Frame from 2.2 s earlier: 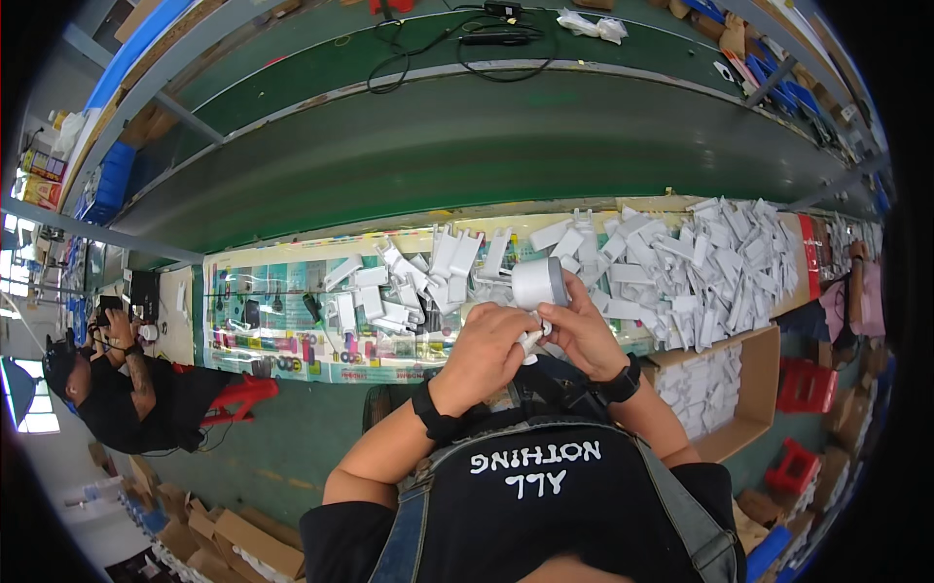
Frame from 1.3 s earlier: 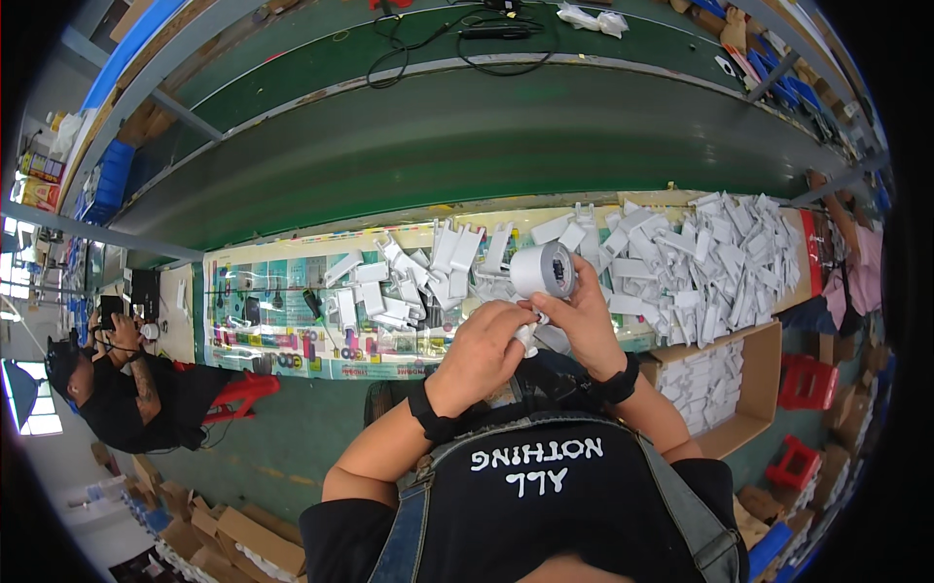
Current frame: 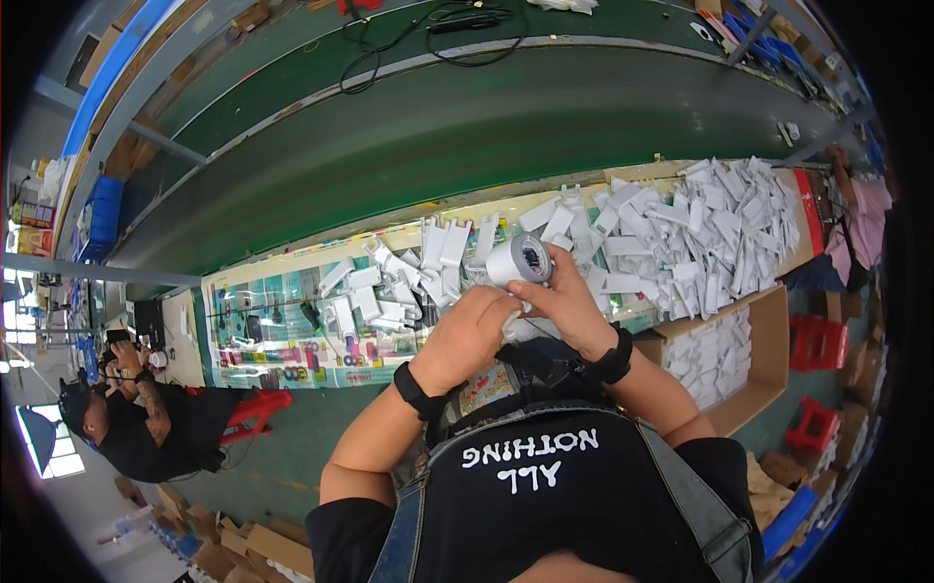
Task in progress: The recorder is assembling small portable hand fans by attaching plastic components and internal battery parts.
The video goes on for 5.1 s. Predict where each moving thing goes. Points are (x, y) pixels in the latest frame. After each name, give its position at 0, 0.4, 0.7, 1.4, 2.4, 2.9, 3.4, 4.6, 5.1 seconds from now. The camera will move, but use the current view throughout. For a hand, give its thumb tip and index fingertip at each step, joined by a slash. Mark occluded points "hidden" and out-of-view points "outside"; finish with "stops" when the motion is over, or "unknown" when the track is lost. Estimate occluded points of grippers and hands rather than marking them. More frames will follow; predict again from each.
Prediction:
white hand fan with green battery: (518, 274) (516, 277) (518, 278) (521, 277) (520, 265) (513, 255) (527, 258) (543, 304) (545, 306)
left hand: (494, 327)/(518, 305) (496, 318)/(504, 304) (506, 315)/(509, 305) (516, 312)/(516, 303) (508, 298)/(505, 273) (499, 289)/(494, 261) (479, 279)/(505, 270) (524, 319)/(525, 281) (529, 307)/(534, 286)
right hand: (515, 284)/(532, 250) (513, 285)/(530, 251) (514, 289)/(534, 246) (534, 297)/(534, 241) (530, 287)/(548, 225) (523, 277)/(534, 224) (537, 269)/(549, 222) (555, 330)/(533, 283) (548, 336)/(532, 277)

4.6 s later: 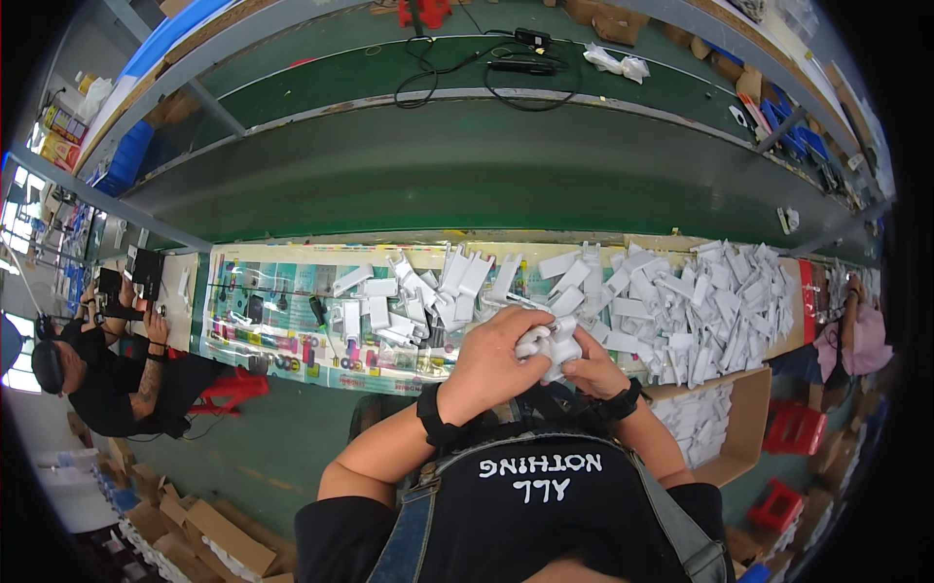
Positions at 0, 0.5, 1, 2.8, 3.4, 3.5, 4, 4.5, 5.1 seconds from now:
white hand fan with green battery: (556, 344) (558, 346) (574, 340) (554, 349) (499, 298) (490, 293) (473, 284) (481, 287) (448, 292)
white plastic handle cover: hidden hidden hidden hidden hidden hidden hidden (539, 316) (513, 311)
left hand: (539, 353)/(547, 319) (547, 344)/(555, 325) (528, 356)/(546, 343) (530, 381)/(526, 357) (505, 308)/(520, 296) (491, 302)/(510, 291) (483, 305)/(492, 281) (498, 305)/(501, 276) (485, 298)/(470, 272)
right hand: (562, 370)/(548, 324) (554, 374)/(548, 318) (606, 347)/(612, 309) (571, 367)/(557, 313) (576, 319)/(576, 298) (560, 360)/(569, 324) (593, 330)/(595, 304) (541, 336)/(537, 291) (535, 324)/(535, 307)

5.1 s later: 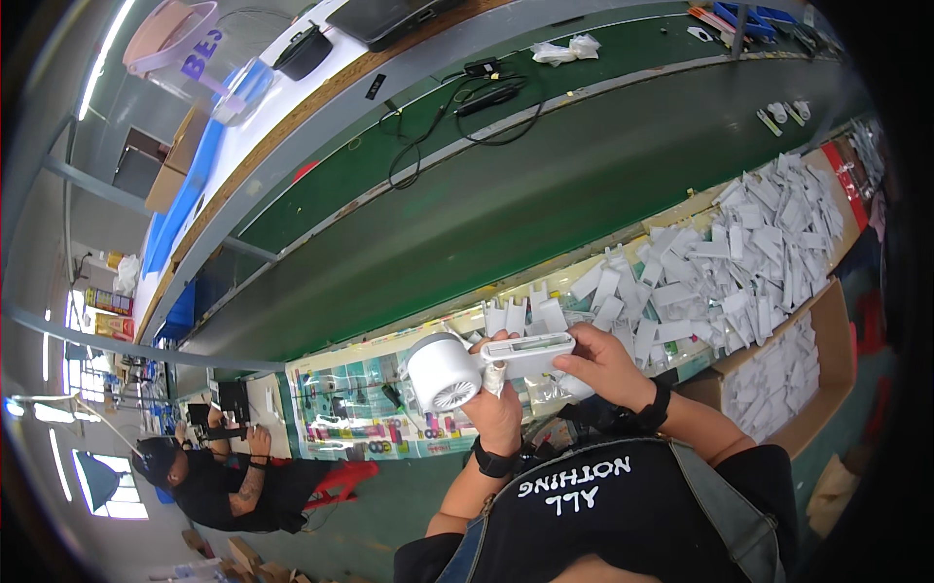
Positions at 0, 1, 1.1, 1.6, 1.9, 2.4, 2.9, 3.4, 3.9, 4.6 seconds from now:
white hand fan with green battery: (467, 364) (468, 356) (479, 350) (504, 337) (479, 343) (470, 370) (477, 360) (513, 425) (503, 370) (491, 343)
white plastic handle cover: (530, 360) (527, 358) (537, 353) (534, 342) (521, 345) (528, 368) (532, 369) (560, 373) (555, 363) (602, 384)
left hand: (496, 361)/(480, 341) (468, 377)/(471, 342) (498, 352)/(496, 328) (505, 338)/(526, 323) (489, 345)/(501, 322) (485, 371)/(483, 339) (491, 367)/(494, 341) (533, 417)/(537, 397) (539, 367)/(519, 337) (505, 347)/(511, 322)
right hand: (554, 365)/(555, 346) (547, 370)/(569, 355) (557, 355)/(582, 344) (540, 371)/(567, 347) (547, 362)/(562, 347) (560, 358)/(558, 346) (559, 377)/(563, 351) (572, 381)/(558, 341) (555, 378)/(549, 334) (582, 395)/(575, 364)

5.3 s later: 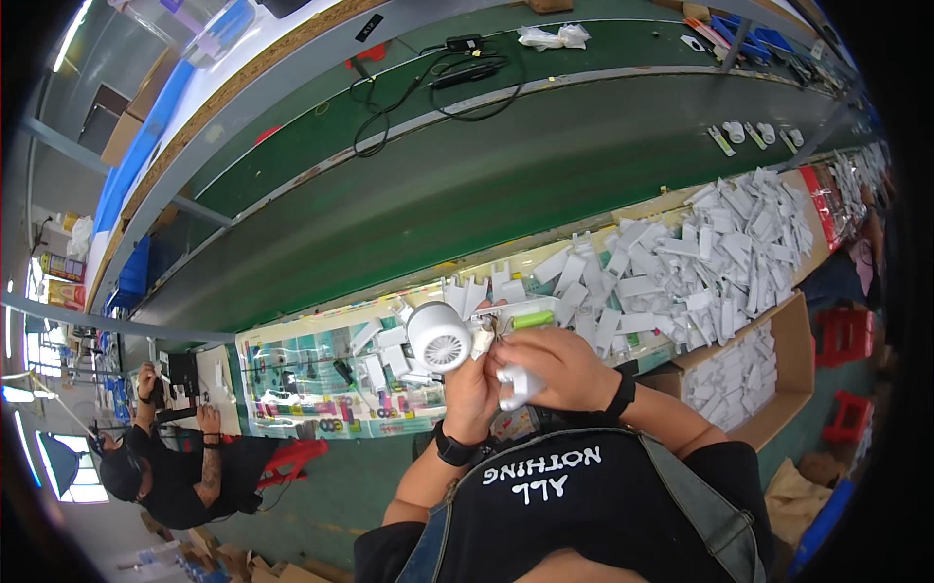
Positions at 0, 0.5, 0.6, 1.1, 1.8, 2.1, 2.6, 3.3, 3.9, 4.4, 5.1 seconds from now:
white hand fan with green battery: (460, 329) (453, 335) (453, 340) (456, 346) (425, 347) (431, 356) (460, 321) (442, 337) (532, 291) (542, 305) (341, 401)
white plastic handle cover: (518, 386) (519, 346) (511, 342) (495, 335) (487, 344) (492, 355) (497, 324) (498, 332) (528, 332) (532, 338) (376, 425)
left hand: (487, 338)/(482, 314) (485, 339)/(477, 307) (487, 341)/(478, 308) (498, 347)/(481, 312) (435, 347)/(431, 319) (450, 361)/(445, 328) (465, 321)/(479, 311) (459, 332)/(453, 309) (521, 326)/(508, 303) (524, 341)/(521, 319) (355, 410)/(350, 404)
right hand: (524, 386)/(511, 350) (536, 357)/(522, 315) (527, 354)/(512, 311) (520, 359)/(499, 314) (532, 351)/(533, 311) (522, 350)/(525, 339) (515, 361)/(524, 334) (539, 312)/(522, 336) (526, 348)/(522, 356) (535, 354)/(533, 351) (516, 368)/(513, 362)

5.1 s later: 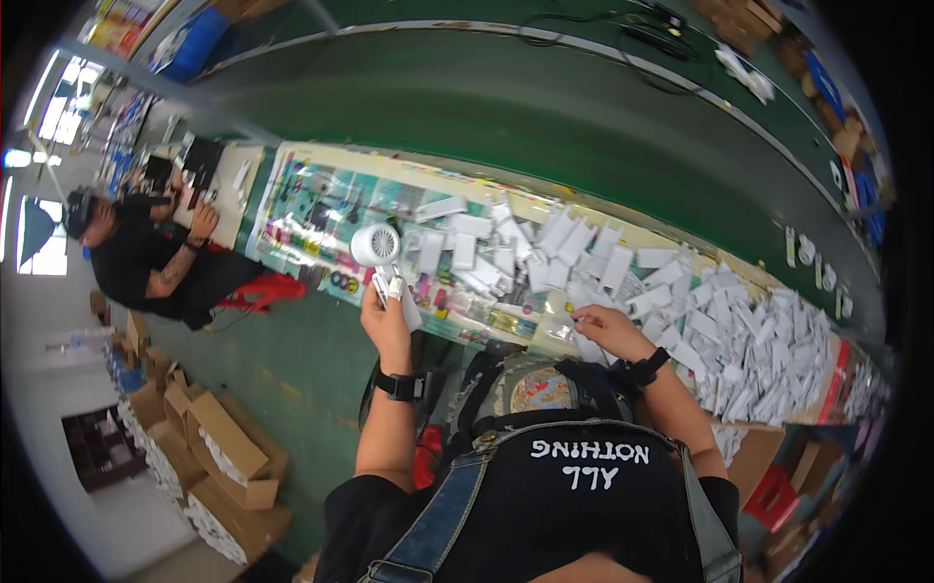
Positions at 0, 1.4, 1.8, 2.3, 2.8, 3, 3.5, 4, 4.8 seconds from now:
white hand fan with green battery: (384, 264) (485, 345) (547, 324) (551, 319) stops
green and black screwdriver: hidden (531, 190) (588, 334) (550, 348) (546, 345) (543, 343) (539, 341) stops
left hand: (397, 282)/(391, 272) (450, 364)/(466, 341) (521, 342)/(530, 318) (524, 336)/(528, 313) stops
right hand: (578, 328)/(574, 320) (508, 223)/(514, 199) (592, 352)/(601, 334) (552, 362)/(551, 350) (551, 361)/(549, 347) (549, 359)/(548, 345) (544, 354)/(547, 342) stops

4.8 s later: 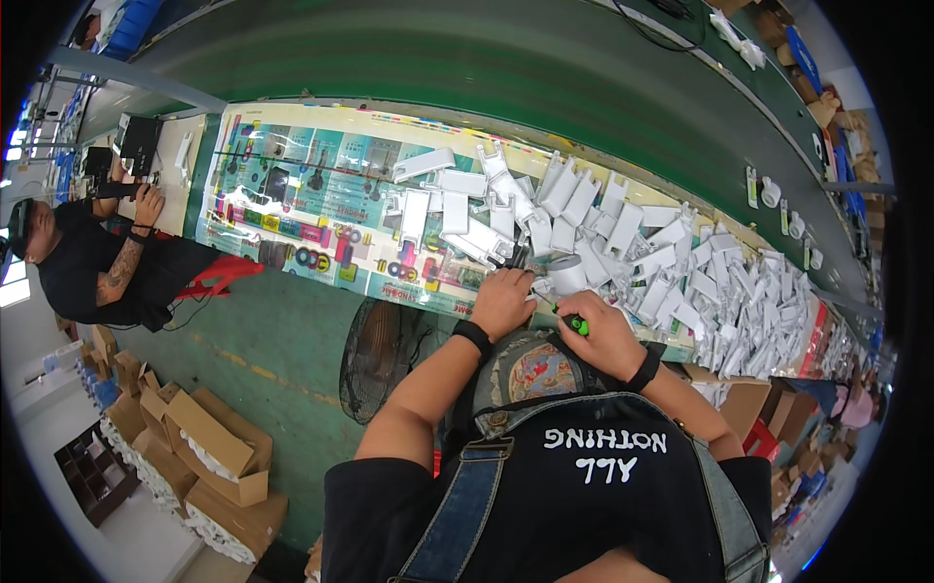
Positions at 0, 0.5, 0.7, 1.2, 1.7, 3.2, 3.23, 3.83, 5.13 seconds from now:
green and black screwdriver: (568, 319) (568, 317) (568, 316) (568, 317) (572, 312) (564, 315) (565, 315) (576, 287) (581, 301)
right hand: (564, 326)/(568, 313) (562, 324)/(569, 311) (564, 323)/(570, 310) (564, 323)/(570, 311) (568, 320)/(574, 306) (559, 319)/(565, 307) (559, 321)/(565, 309) (553, 292)/(559, 294) (559, 293)/(566, 308)

